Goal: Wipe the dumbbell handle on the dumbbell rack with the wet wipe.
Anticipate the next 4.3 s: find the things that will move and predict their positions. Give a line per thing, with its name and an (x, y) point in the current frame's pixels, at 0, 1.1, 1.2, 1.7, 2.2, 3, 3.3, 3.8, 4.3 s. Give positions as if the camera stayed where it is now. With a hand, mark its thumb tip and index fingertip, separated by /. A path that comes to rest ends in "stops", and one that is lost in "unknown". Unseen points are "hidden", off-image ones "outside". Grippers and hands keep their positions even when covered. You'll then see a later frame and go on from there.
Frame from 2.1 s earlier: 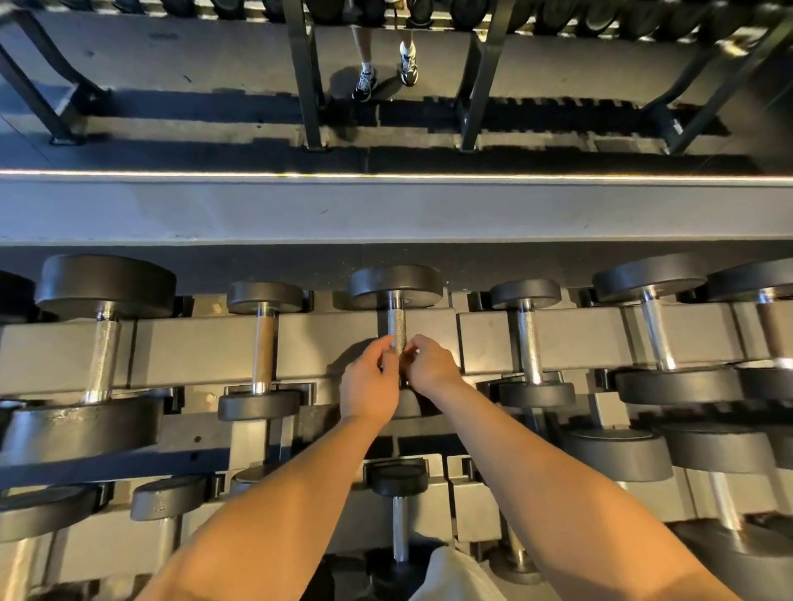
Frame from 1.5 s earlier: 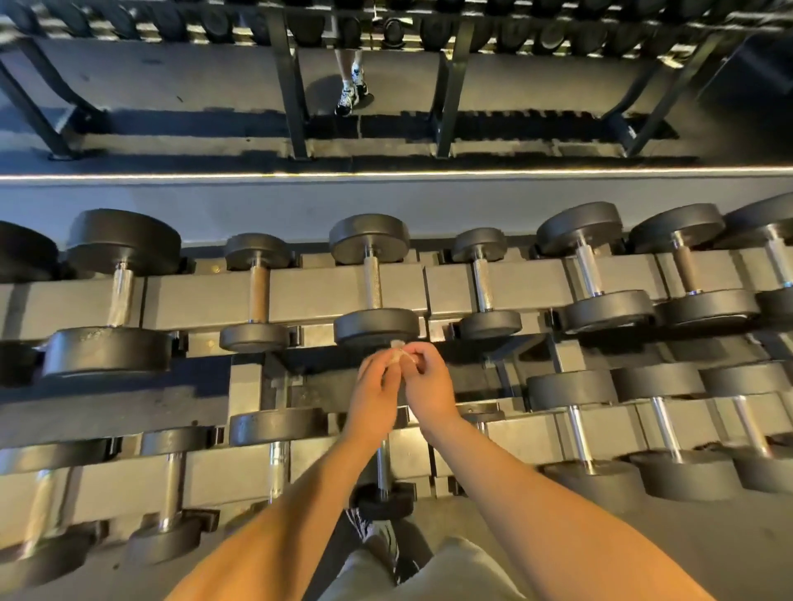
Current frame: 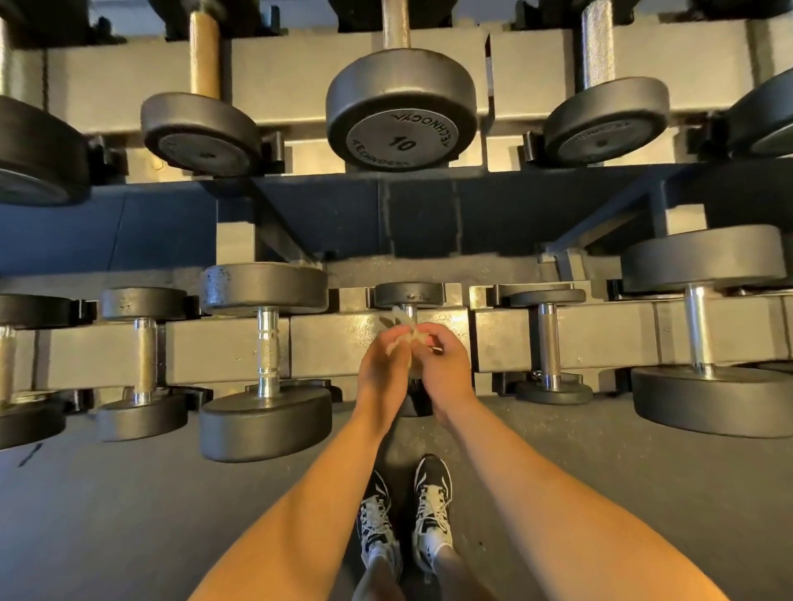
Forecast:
crumpled white wet wipe: (406, 327) (374, 294) (378, 297) (422, 284) (443, 285) (417, 331) (397, 344) (403, 330) (404, 317)
left hand: (406, 340)/(411, 329) (382, 298)/(390, 294) (387, 301)/(392, 302) (414, 309)/(412, 262) (416, 306)/(407, 271) (399, 340)/(392, 320) (385, 339)/(395, 332) (409, 331)/(404, 314) (411, 325)/(416, 310)
right hand: (420, 343)/(414, 328) (429, 298)/(421, 275) (430, 296)/(421, 275) (432, 285)/(431, 270) (446, 293)/(444, 277) (422, 327)/(414, 322) (421, 351)/(414, 335) stops

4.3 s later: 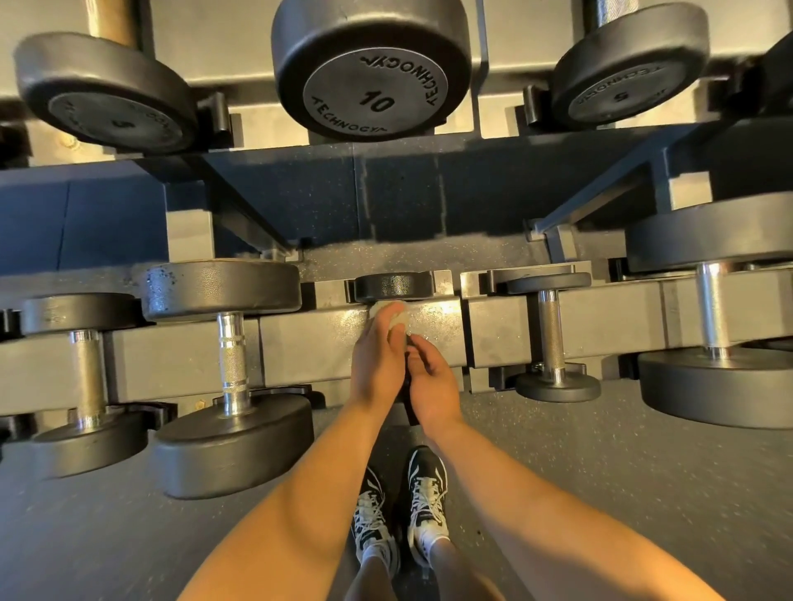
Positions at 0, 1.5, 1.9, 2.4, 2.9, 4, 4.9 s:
crumpled white wet wipe: (388, 313) (398, 372) (400, 356) (396, 314) (398, 319) (385, 320) (399, 374)
left hand: (397, 322)/(401, 304) (392, 382)/(400, 373) (401, 364)/(400, 338) (389, 361)/(382, 337) (386, 358)/(385, 335) (379, 357)/(380, 337) (375, 361)/(382, 343)
right hand: (413, 351)/(407, 335) (417, 383)/(407, 367) (409, 354)/(400, 343) (402, 307)/(408, 301) (405, 318)/(412, 309) (394, 324)/(388, 314) (396, 386)/(390, 379)

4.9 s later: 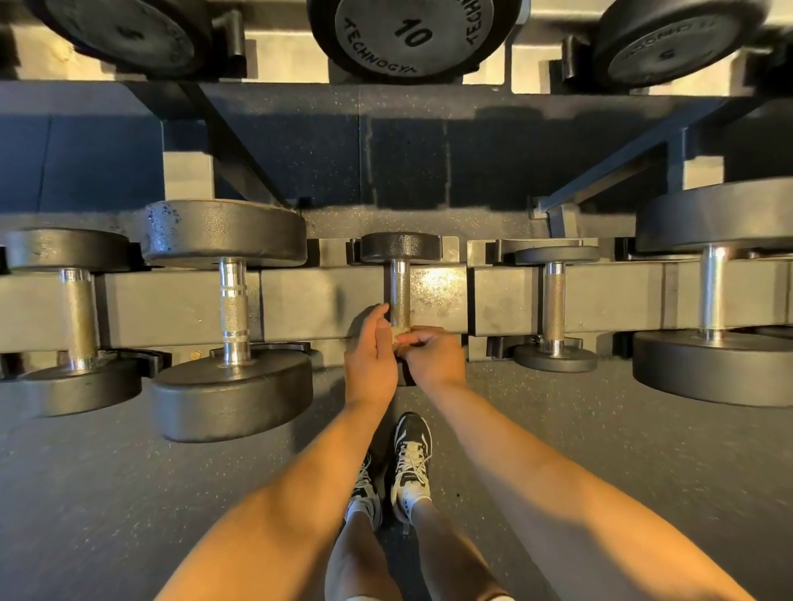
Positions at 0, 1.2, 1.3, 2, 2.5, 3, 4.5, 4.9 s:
crumpled white wet wipe: (401, 337) (400, 337) (401, 330) (378, 282) (389, 285) (391, 307) (413, 309) (414, 288)
left hand: (379, 322)/(386, 306) (378, 336)/(385, 322) (377, 338)/(382, 321) (370, 289)/(368, 276) (388, 290)/(399, 284) (389, 312)/(396, 307) (405, 331)/(393, 296) (373, 339)/(383, 308)
right hand: (398, 349)/(393, 341) (404, 341)/(395, 333) (413, 335)/(406, 327) (403, 304)/(400, 278) (418, 312)/(409, 280) (420, 312)/(411, 283) (425, 315)/(421, 303) (409, 288)/(406, 278)

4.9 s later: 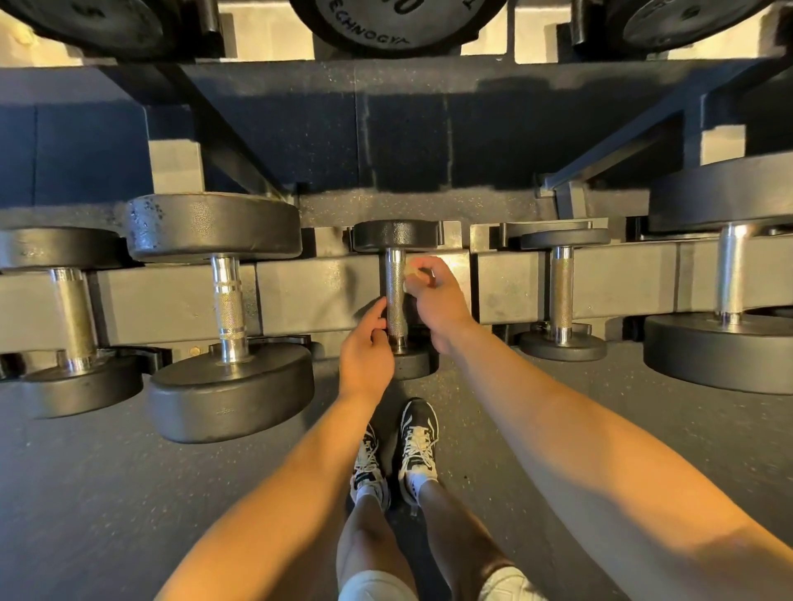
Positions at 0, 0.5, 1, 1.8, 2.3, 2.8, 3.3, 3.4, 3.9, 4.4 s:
crumpled white wet wipe: (415, 278) (410, 329) (402, 335) (355, 278) outside outside hidden outside outside outside
left hand: (374, 330)/(384, 298) (374, 327)/(384, 304) (381, 331)/(388, 317) (312, 297)/(327, 278) unknown
right hand: (410, 277)/(406, 267) (412, 338)/(410, 332) (402, 342)/(395, 335) (426, 247)/(376, 235) unknown

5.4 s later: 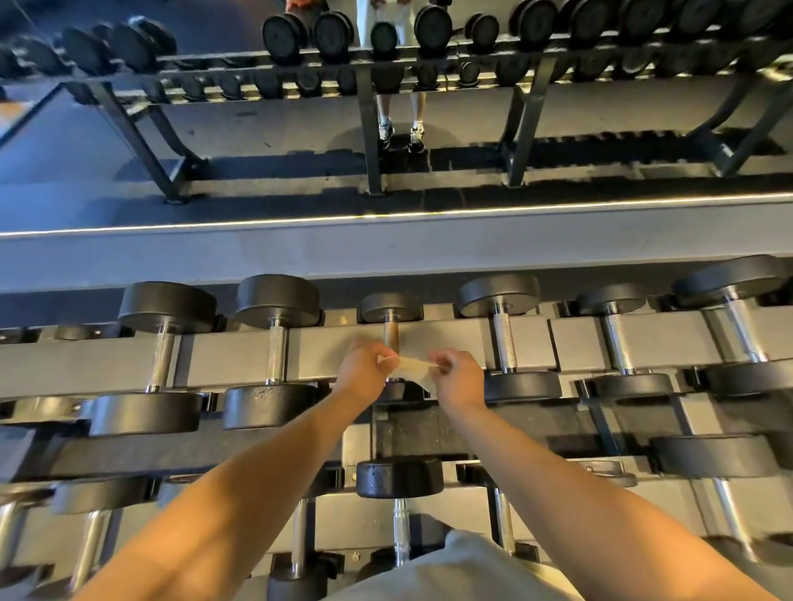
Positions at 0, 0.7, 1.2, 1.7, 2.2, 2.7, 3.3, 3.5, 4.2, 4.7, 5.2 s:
crumpled white wet wipe: (413, 369) (387, 339) (386, 324) (382, 328) (391, 371) (390, 367) (400, 345) (402, 330) (382, 353) (382, 351) (397, 362)
left hand: (395, 355)/(398, 357) (399, 338)/(400, 337) (389, 327)/(390, 320) (381, 331)/(388, 326) (387, 372)/(396, 370) (388, 370)/(396, 372) (398, 347)/(396, 335) (389, 350)/(390, 342) (370, 353)/(382, 350) (369, 352)/(379, 347) (382, 354)/(380, 343)
right hand: (434, 370)/(429, 358) (405, 345)/(391, 337) (394, 352)/(395, 342) (390, 351)/(390, 343) (409, 372)/(399, 362) (414, 378)/(406, 370) (409, 350)/(403, 344) (412, 329)/(407, 323) (391, 354)/(384, 349) (392, 351)/(384, 346) (402, 359)/(393, 355)

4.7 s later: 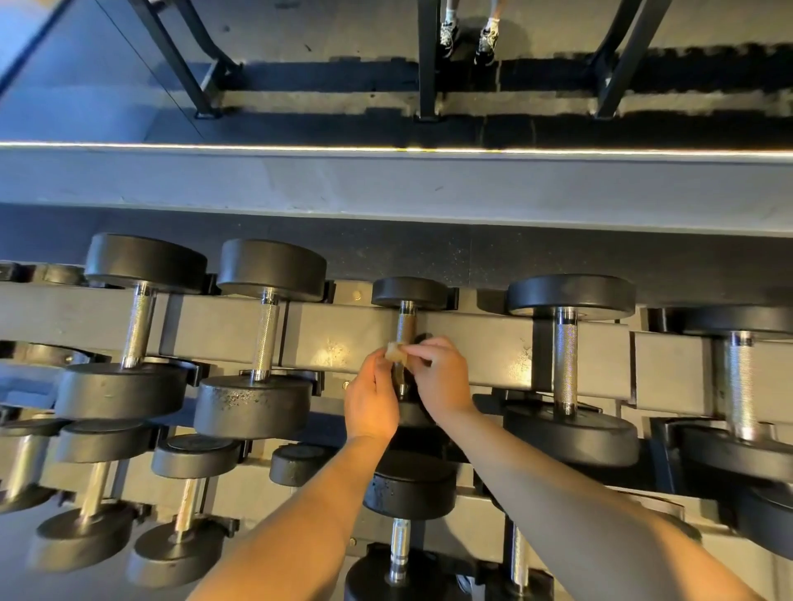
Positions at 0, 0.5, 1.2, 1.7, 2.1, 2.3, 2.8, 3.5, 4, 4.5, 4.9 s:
crumpled white wet wipe: (396, 353) (415, 369) (411, 328) (405, 376) (409, 369) (400, 354) (395, 323) (406, 320) (410, 320) (410, 319) (404, 364)
left hand: (378, 356)/(394, 348) (396, 360)/(395, 341) (390, 360)/(399, 339) (384, 357)/(396, 342) (395, 355)/(410, 351) (398, 354)/(408, 349) (391, 326)/(391, 317) (407, 316)/(414, 316) (408, 316)/(411, 316) (407, 316)/(409, 313) (408, 364)/(415, 360)
right hand: (410, 355)/(400, 346) (422, 365)/(410, 360) (420, 325)/(417, 318) (410, 375)/(402, 371) (418, 372)/(412, 364) (406, 357)/(399, 351) (411, 355)/(413, 341) (420, 358)/(418, 345) (420, 358)/(417, 345) (423, 359)/(419, 346) (431, 362)/(420, 354)

